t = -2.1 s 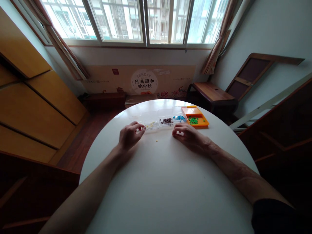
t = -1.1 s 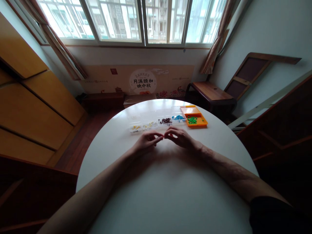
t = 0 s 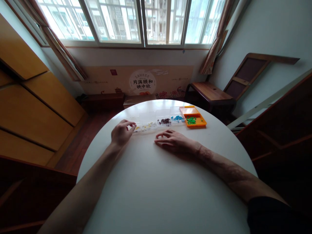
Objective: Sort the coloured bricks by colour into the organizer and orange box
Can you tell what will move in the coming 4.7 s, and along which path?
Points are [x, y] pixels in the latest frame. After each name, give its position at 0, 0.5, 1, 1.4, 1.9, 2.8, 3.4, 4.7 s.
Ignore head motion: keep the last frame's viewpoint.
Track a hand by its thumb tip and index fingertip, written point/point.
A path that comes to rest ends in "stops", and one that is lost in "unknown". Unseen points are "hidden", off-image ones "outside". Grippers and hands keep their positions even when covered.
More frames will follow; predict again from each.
orange plastic box: [193, 117] [193, 117] [193, 117] [193, 117] [193, 117] [193, 117] [193, 117] [202, 121]
small yellow brick: [155, 141] [159, 137] [162, 136] [158, 134] [137, 124] hidden hidden hidden
left hand: [136, 125]/[135, 125] [156, 139]/[156, 140] [162, 139]/[163, 139] [158, 135]/[158, 135] [136, 124]/[136, 125] [146, 131]/[147, 129] [155, 150]/[158, 139] [156, 149]/[159, 139]
right hand: [163, 146]/[155, 144] [163, 143]/[162, 144] [163, 138]/[162, 138] [163, 140]/[164, 138] [163, 141]/[163, 141] [165, 139]/[164, 140] [177, 121]/[178, 125] [205, 116]/[209, 116]

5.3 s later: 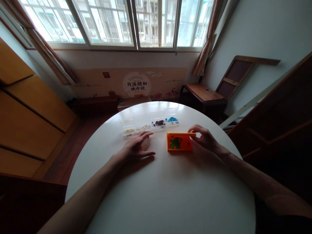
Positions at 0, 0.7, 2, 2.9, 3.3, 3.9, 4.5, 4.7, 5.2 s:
orange plastic box: [180, 142] [162, 152] [193, 125] [189, 126] stops
clear box of blue bricks: [171, 120] [171, 120] [171, 120] [171, 120] [174, 123] [160, 141] [158, 142] [159, 141] [162, 143]
left hand: [154, 154]/[155, 135] [152, 166]/[160, 142] [157, 157]/[160, 141] [157, 157]/[161, 143] [156, 157]/[160, 143] [156, 150]/[154, 132] [156, 149]/[151, 138] stops
right hand: [189, 135]/[189, 134] [176, 143]/[168, 140] [192, 131]/[199, 122] [176, 117]/[173, 108] [177, 113]/[176, 115] [167, 132]/[163, 132] [165, 146]/[156, 140] [165, 147]/[157, 143] [165, 148]/[161, 139]

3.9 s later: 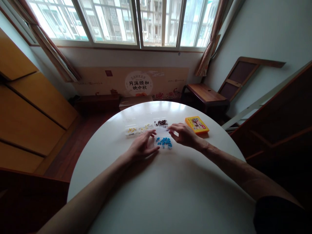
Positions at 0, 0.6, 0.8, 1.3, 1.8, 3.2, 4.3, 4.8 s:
clear box of blue bricks: [164, 141] [161, 142] [162, 141] [165, 143] [199, 123] stops
clear box of dark brown bricks: [161, 123] [161, 123] [161, 123] [161, 123] [161, 123] [162, 130] [175, 130] [183, 127]
left hand: [159, 149]/[157, 132] [160, 149]/[155, 137] [160, 149]/[155, 138] [160, 148]/[156, 137] [159, 146]/[156, 138] stops
right hand: [171, 132]/[166, 132] [168, 146]/[160, 140] [168, 147]/[161, 142] [168, 148]/[165, 139] [196, 122]/[203, 118] [168, 131]/[165, 131] [176, 137]/[176, 132] [183, 131]/[183, 128]

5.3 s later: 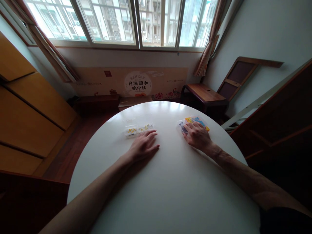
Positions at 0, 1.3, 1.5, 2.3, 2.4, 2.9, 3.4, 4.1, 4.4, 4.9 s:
clear box of cream bricks: [145, 127] [154, 132] [155, 133] [179, 119] [188, 120] [189, 122] stops
left hand: [158, 146]/[158, 137] [151, 137]/[152, 133] [150, 137]/[151, 134] [151, 138]/[153, 132] [151, 139]/[153, 132] [151, 139]/[152, 133] [151, 139]/[153, 133] [150, 136]/[151, 130] [141, 130]/[130, 114] [141, 135]/[139, 127]
right hand: [184, 133]/[183, 128] [162, 139]/[157, 132] [160, 137]/[158, 132] [180, 126]/[183, 119] [186, 124]/[190, 119] [187, 127]/[192, 119] [186, 126]/[189, 117] [182, 128]/[185, 116] [163, 144]/[158, 130] [159, 144]/[155, 133]

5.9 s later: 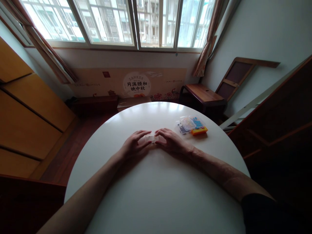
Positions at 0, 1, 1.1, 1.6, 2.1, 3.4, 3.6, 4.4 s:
clear box for yellow bricks: [153, 138] [192, 120] stops
left hand: [151, 142]/[151, 133] [151, 143]/[151, 134] [151, 143]/[151, 134] [161, 156]/[158, 134] [159, 160]/[157, 137] [159, 160]/[158, 137] [159, 159]/[158, 138] [151, 146]/[151, 140]
right hand: [156, 142]/[155, 137] [197, 119]/[194, 112] [197, 118]/[194, 111] [167, 151]/[162, 132] unknown

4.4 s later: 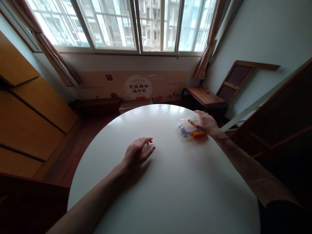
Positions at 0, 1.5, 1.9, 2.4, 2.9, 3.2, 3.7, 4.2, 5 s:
clear box of cream bricks: [187, 125] [187, 125] [187, 125] [187, 125] [187, 125] [187, 125] [187, 125] [186, 125] [166, 133]
clear box for yellow bricks: [195, 121] [148, 141] [145, 140] [126, 140] [127, 140] [127, 132] [137, 133] [133, 133] [134, 133]
bunch of small yellow bricks: hidden [148, 142] [146, 141] [119, 144] [120, 153] stops
right hand: [189, 120]/[193, 113] [153, 142]/[151, 141] [153, 135]/[150, 134] [135, 136]/[133, 135] [134, 137]/[131, 137] [134, 127]/[135, 128] [142, 124]/[141, 124] [170, 120]/[176, 115] [164, 139]/[165, 129]

